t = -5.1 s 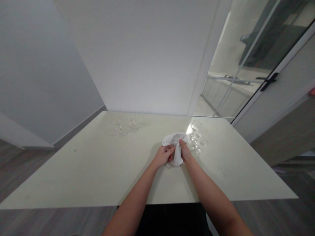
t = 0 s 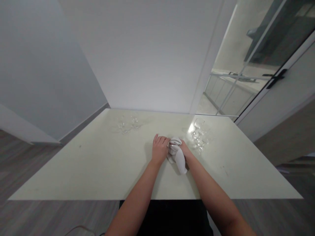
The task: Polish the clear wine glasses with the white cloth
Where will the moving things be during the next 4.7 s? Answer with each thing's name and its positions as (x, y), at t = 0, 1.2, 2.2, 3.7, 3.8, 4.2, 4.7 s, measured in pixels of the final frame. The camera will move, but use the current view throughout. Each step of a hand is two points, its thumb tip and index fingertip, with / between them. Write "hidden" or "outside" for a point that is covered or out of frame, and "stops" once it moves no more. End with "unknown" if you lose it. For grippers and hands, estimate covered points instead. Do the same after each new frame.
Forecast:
left hand: (166, 144)/(170, 140) (176, 151)/(175, 137) (177, 149)/(174, 136) (176, 147)/(174, 136) (175, 147)/(173, 136) (174, 148)/(175, 138) (171, 145)/(171, 135)

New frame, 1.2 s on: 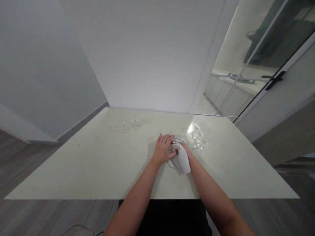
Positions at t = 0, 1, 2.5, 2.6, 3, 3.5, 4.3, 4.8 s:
white cloth: (182, 157) (181, 158) (180, 157) (180, 157) (179, 157) (175, 152) (172, 152) (172, 154)
clear wine glass: (170, 144) (170, 142) (171, 142) (171, 142) (171, 143) (168, 141) (166, 138) (170, 140)
left hand: (176, 150)/(175, 137) (177, 148)/(174, 135) (176, 146)/(174, 135) (175, 146)/(173, 135) (174, 148)/(175, 137) (171, 144)/(171, 134) (170, 141)/(166, 131) (170, 140)/(170, 134)

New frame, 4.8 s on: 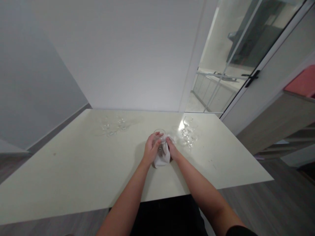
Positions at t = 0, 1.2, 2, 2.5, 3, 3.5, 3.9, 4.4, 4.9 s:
white cloth: (163, 154) (168, 163) (163, 154) (167, 154) (167, 154) (166, 166) (167, 176) stops
clear wine glass: (160, 140) (158, 141) (152, 139) (159, 142) (162, 144) (147, 136) (169, 130) (177, 125) (178, 126)
left hand: (159, 140)/(159, 134) (160, 138)/(159, 135) (158, 138)/(149, 130) (168, 146)/(161, 135) (168, 146)/(167, 144) (155, 138)/(153, 137) (169, 135)/(170, 130) (177, 130)/(177, 127) (176, 130)/(176, 126)
right hand: (168, 137)/(158, 138) (161, 141)/(158, 147) (159, 142)/(156, 141) (162, 140)/(160, 140) (161, 142)/(160, 143) (157, 153)/(156, 152) (156, 176)/(155, 173) (154, 176)/(148, 173) (155, 174)/(149, 173)

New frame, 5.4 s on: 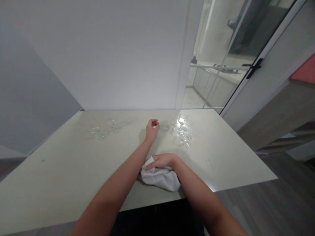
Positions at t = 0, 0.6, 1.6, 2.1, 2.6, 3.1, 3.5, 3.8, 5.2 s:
white cloth: (160, 177) (155, 175) (157, 155) (154, 155) (152, 158) (161, 150) (160, 152) (166, 150) (166, 146)
clear wine glass: (113, 123) (109, 124) (144, 141) (145, 144) (149, 142) (154, 140) (156, 138) (157, 137) (158, 148)
left hand: (159, 124)/(157, 121) (122, 123)/(116, 115) (139, 132)/(138, 129) (145, 137)/(144, 132) (152, 139)/(152, 135) (158, 143)/(156, 136) (155, 137)/(157, 132) (161, 142)/(157, 128) (162, 143)/(161, 145)
right hand: (145, 172)/(143, 173) (147, 150)/(143, 159) (172, 132)/(158, 134) (157, 144)/(156, 135) (155, 145)/(153, 139) (162, 136)/(161, 137) (158, 139)/(157, 136) (162, 137)/(158, 137) (167, 132)/(167, 134)

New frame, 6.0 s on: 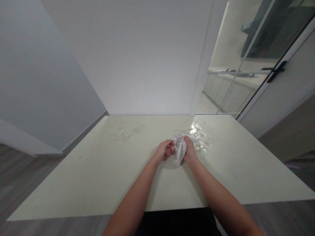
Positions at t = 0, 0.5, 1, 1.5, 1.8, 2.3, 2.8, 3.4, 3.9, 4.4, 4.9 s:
white cloth: (180, 149) (181, 149) (183, 149) (177, 152) (176, 156) (173, 163) (173, 161) (175, 167) (175, 166) (174, 157) (173, 150)
clear wine glass: (173, 150) (175, 149) (176, 149) (172, 148) (170, 145) (172, 142) (173, 142) (173, 142) (174, 142) (173, 141) (159, 137)
left hand: (173, 140)/(174, 145) (177, 144)/(176, 144) (180, 150)/(179, 146) (172, 140)/(171, 143) (172, 140)/(171, 137) (173, 141)/(174, 135) (174, 141)/(174, 136) (172, 139)/(174, 136) (174, 141)/(174, 135) (171, 139)/(172, 134) (156, 133)/(154, 129)

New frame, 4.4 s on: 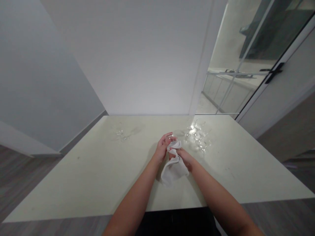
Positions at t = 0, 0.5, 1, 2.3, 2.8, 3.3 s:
white cloth: (174, 158) (172, 150) (172, 160) stops
clear wine glass: (172, 142) (159, 137) (170, 143) (170, 144) (168, 147) (167, 146)
left hand: (170, 139)/(171, 134) (155, 133)/(154, 129) (174, 143)/(165, 130) (177, 149)/(176, 143) (177, 150)/(174, 143) (175, 147)/(172, 142)

